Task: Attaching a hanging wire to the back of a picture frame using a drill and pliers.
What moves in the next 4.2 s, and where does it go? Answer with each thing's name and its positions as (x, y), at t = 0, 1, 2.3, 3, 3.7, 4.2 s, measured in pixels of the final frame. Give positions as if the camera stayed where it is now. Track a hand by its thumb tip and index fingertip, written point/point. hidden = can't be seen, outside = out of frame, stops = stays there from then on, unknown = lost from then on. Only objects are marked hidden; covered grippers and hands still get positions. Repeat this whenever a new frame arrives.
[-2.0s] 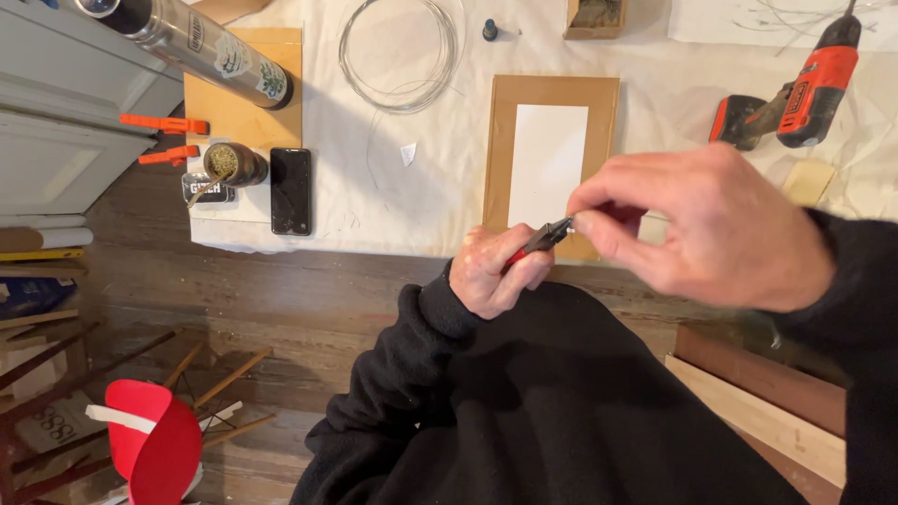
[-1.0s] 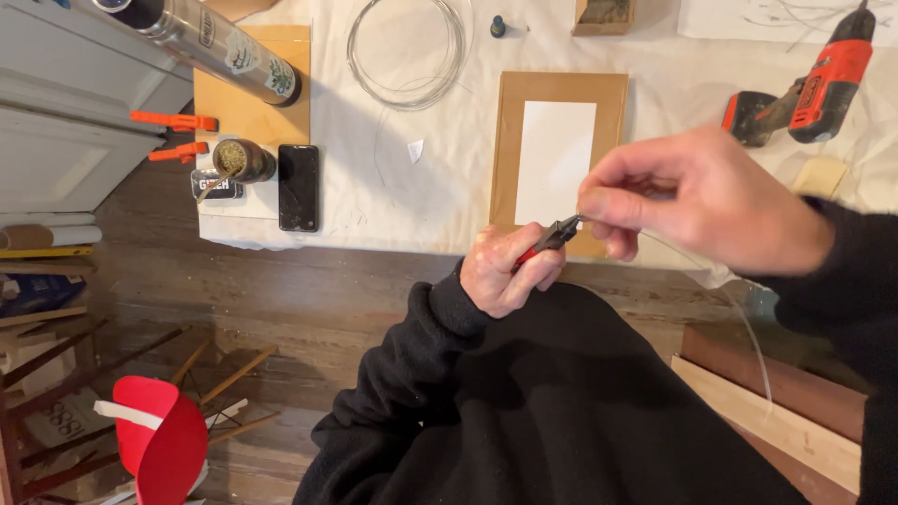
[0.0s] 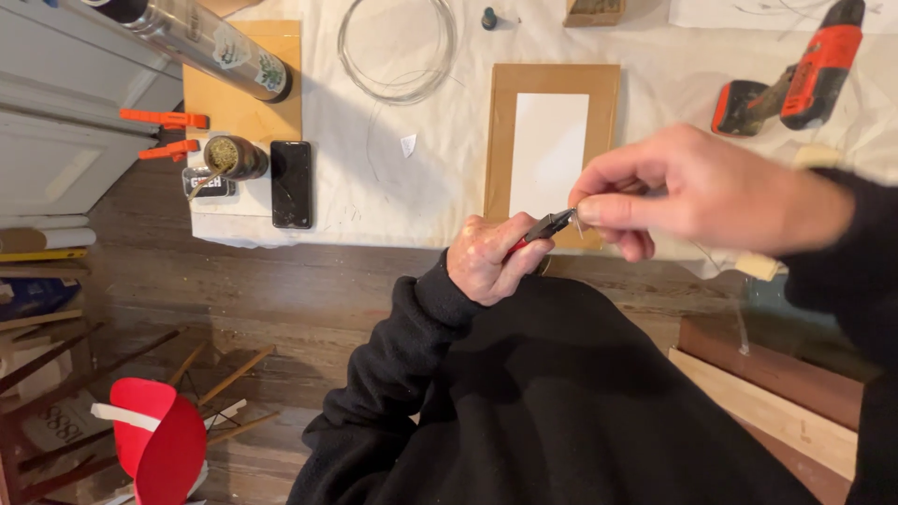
piece of thin hanging wire: (706, 257) (724, 273) (662, 213) (669, 208) (692, 244) (737, 284)
left hand: (542, 240)/(535, 245) (546, 246)/(543, 253) (553, 240)/(553, 249) (552, 236)/(544, 251) stops
right hand: (588, 204)/(577, 202) (592, 191)/(576, 211) (587, 222)/(582, 196) (601, 212)/(595, 180) (605, 211)/(589, 219) (590, 218)/(596, 177)

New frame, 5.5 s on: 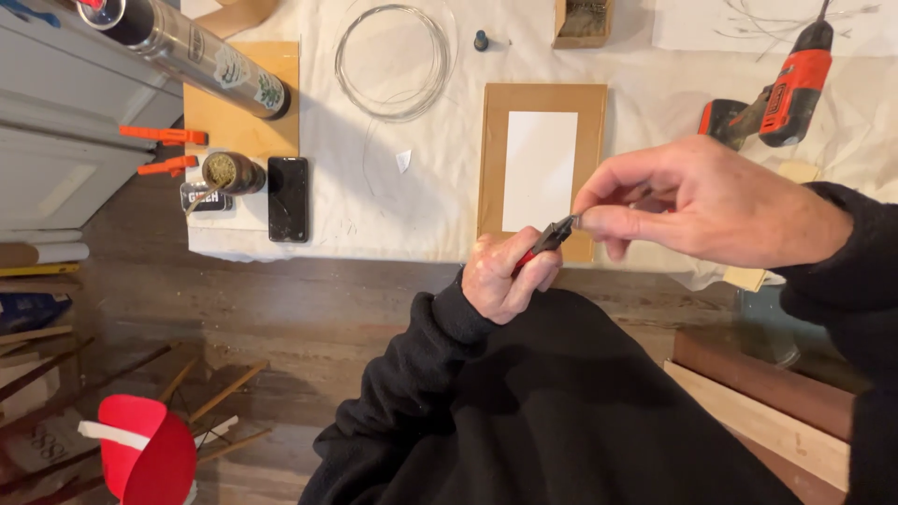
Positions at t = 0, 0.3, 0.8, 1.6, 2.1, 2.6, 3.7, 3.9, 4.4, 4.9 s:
small red-handled round-nose pliers: (549, 238) (553, 233) (589, 232) (593, 276) (501, 274) (398, 257) (385, 251) (390, 249) (387, 252) (404, 254)
piece of thin hanging wire: (744, 281) (674, 188) (621, 164) (527, 186) (416, 201) (370, 175) (366, 168) (361, 165) (360, 169) (369, 183)
left hand: (555, 252)/(550, 263) (541, 240)/(571, 248) (518, 221)/(543, 202) (542, 259)/(545, 248) (482, 252)/(481, 238) (417, 240)/(418, 231) (406, 249)/(409, 223) (403, 250)/(404, 222) (402, 253)/(399, 221) (404, 252)/(402, 231)
right hand: (611, 223)/(582, 207) (560, 248)/(531, 212) (576, 238)/(567, 238) (584, 285)/(577, 268) (509, 276)/(508, 252) (426, 263)/(422, 243) (407, 260)/(415, 248) stops

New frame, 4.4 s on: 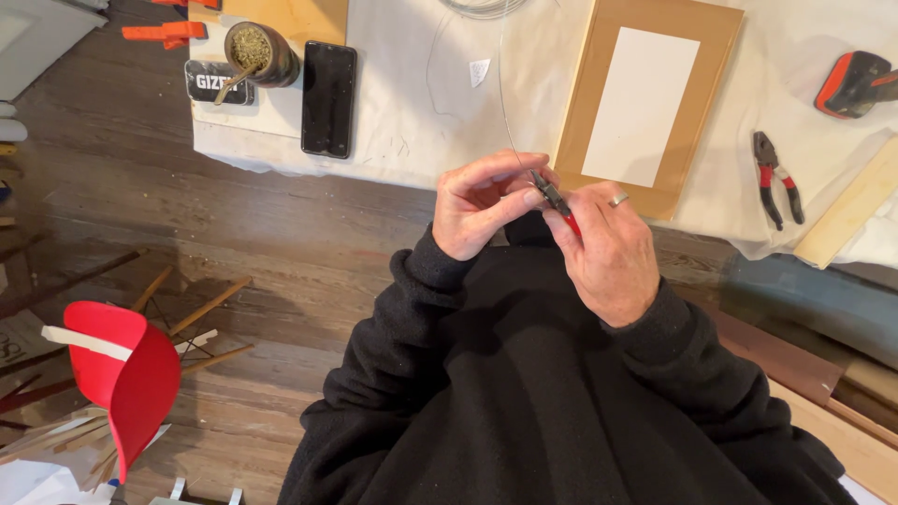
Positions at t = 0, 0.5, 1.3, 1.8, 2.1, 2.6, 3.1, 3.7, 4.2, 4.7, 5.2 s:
small red-handled round-nose pliers: (558, 202) (533, 199) (522, 177) (462, 204) (454, 205) (445, 198) (430, 135) (479, 142) (498, 140) stops
large red and black combination pliers: (775, 177) (775, 177) (775, 177) (775, 177) (775, 177) (775, 177) (775, 177) (775, 177) (773, 172) (646, 173) (644, 142)
piece of thin hanging wire: (502, 81) (479, 100) (390, 119) (422, 168) (412, 173) (375, 172) (412, 194) (389, 154) (496, 107) (584, 199) (699, 91)
left hand: (534, 198)/(542, 158) (510, 193)/(512, 167) (475, 171)/(478, 157) (442, 217)/(449, 207) (442, 237)/(448, 230) (435, 221)/(438, 212) (417, 221)/(418, 213) (433, 207)/(434, 198) (504, 183)/(507, 175) (585, 203)/(589, 201) (567, 197)/(568, 189)
right hand: (548, 211)/(563, 202) (515, 201)/(522, 198) (491, 193)/(502, 164) (450, 216)/(452, 210) (455, 230)/(455, 231) (441, 217)/(450, 215) (423, 146)/(433, 149) (492, 164)/(492, 137) (759, 183)/(782, 173) (617, 190)/(629, 167) (593, 158)/(616, 138)

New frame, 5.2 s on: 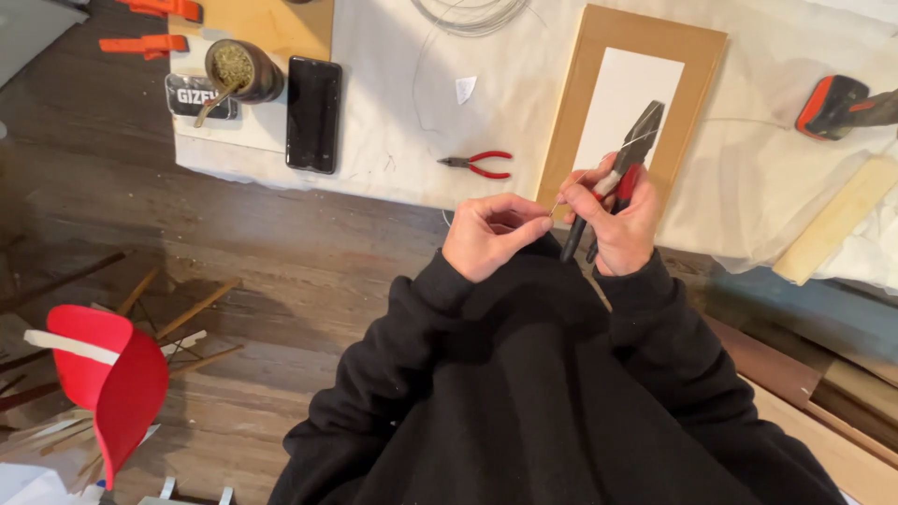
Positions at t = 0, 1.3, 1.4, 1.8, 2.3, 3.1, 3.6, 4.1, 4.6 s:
large red and black combination pliers: (620, 174) (629, 168) (638, 162) (655, 157) (670, 165) (671, 185) (663, 204) (646, 212) (619, 226)
piece of thin hanging wire: (673, 126) (845, 215) (817, 195) (824, 215) (856, 243) (873, 261) (851, 303) (860, 287) (832, 352)
left hand: (545, 225)/(547, 216) (609, 188)/(613, 169) (621, 189)/(620, 168) (628, 205)/(632, 181) (642, 212)/(647, 189) (658, 231)/(670, 220) (657, 253)/(676, 249) (636, 266)/(651, 255) (593, 282)/(614, 271)
right hand: (571, 187)/(594, 168) (603, 145)/(617, 108) (611, 147)/(625, 107) (623, 132)/(650, 96) (634, 121)/(668, 86) (609, 102)/(657, 109) (576, 138)/(638, 135) (590, 129)/(629, 158) (558, 163)/(594, 176)

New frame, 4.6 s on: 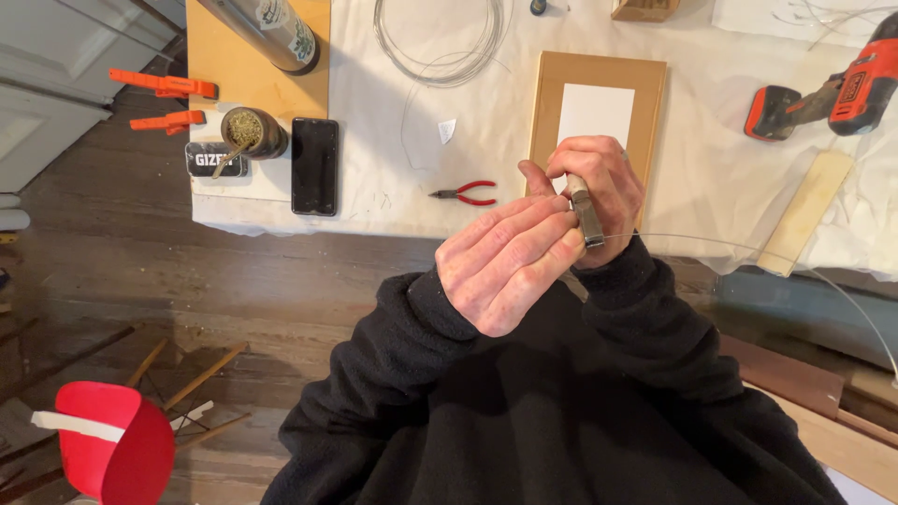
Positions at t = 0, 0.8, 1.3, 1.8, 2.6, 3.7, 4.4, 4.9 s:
large red and black combination pliers: (584, 210) (584, 233) (575, 221) (705, 191) stops
piece of thin hanging wire: (737, 245) (732, 274) (613, 185) (563, 147) (591, 140) stops
orange and black cordless drill: (839, 95) (839, 95) (839, 95) (839, 95) (800, 187) (687, 257) (683, 257) (676, 250)
left hand: (562, 248)/(571, 225) (557, 265)/(567, 253) (543, 203)/(541, 199) (526, 164)/(521, 165) (618, 238)/(590, 252) (638, 220)/(620, 231) (653, 233)/(643, 226) (737, 233)/(734, 225)
right hand: (526, 167)/(555, 169) (527, 199)/(559, 192) (548, 232)/(575, 203) (685, 207)/(721, 199) (744, 224)/(756, 206) (664, 281)/(671, 261) (667, 267)/(671, 251) (750, 275)/(733, 264)

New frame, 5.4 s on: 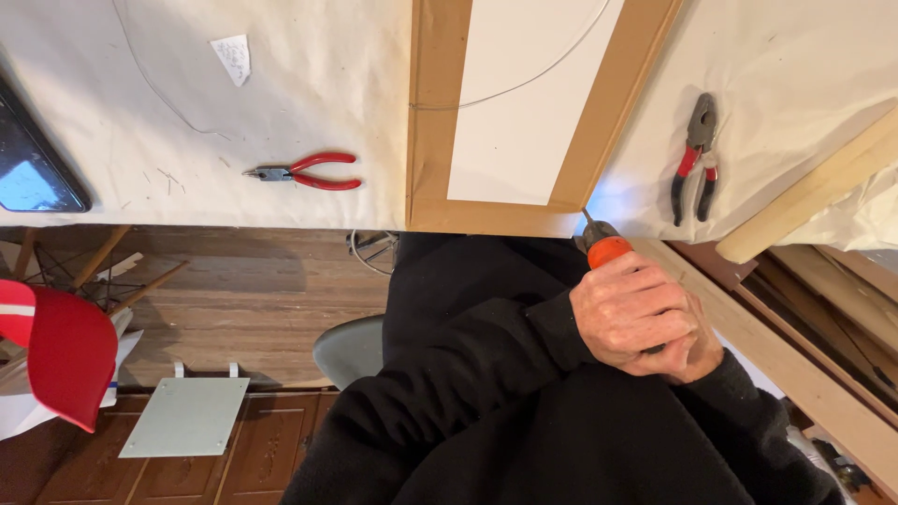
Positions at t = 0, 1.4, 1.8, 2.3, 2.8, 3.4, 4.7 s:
piece of thin hanging wire: (540, 73) (540, 73) (540, 73) (540, 73) (540, 73) hidden (498, 98)
orange and black cordless drill: (613, 258) (830, 117) (817, 113) (800, 100) (800, 100) (800, 100) hidden
left hand: (683, 332)/(677, 324) (548, 237)/(576, 205) (555, 211)/(582, 174) unknown
right hand: (668, 316)/(665, 277) (868, 90)/outside (852, 92)/(883, 82) (789, 243)/(808, 224) (691, 147)/(714, 113) (407, 128)/(412, 121) (391, 214)/(395, 214)

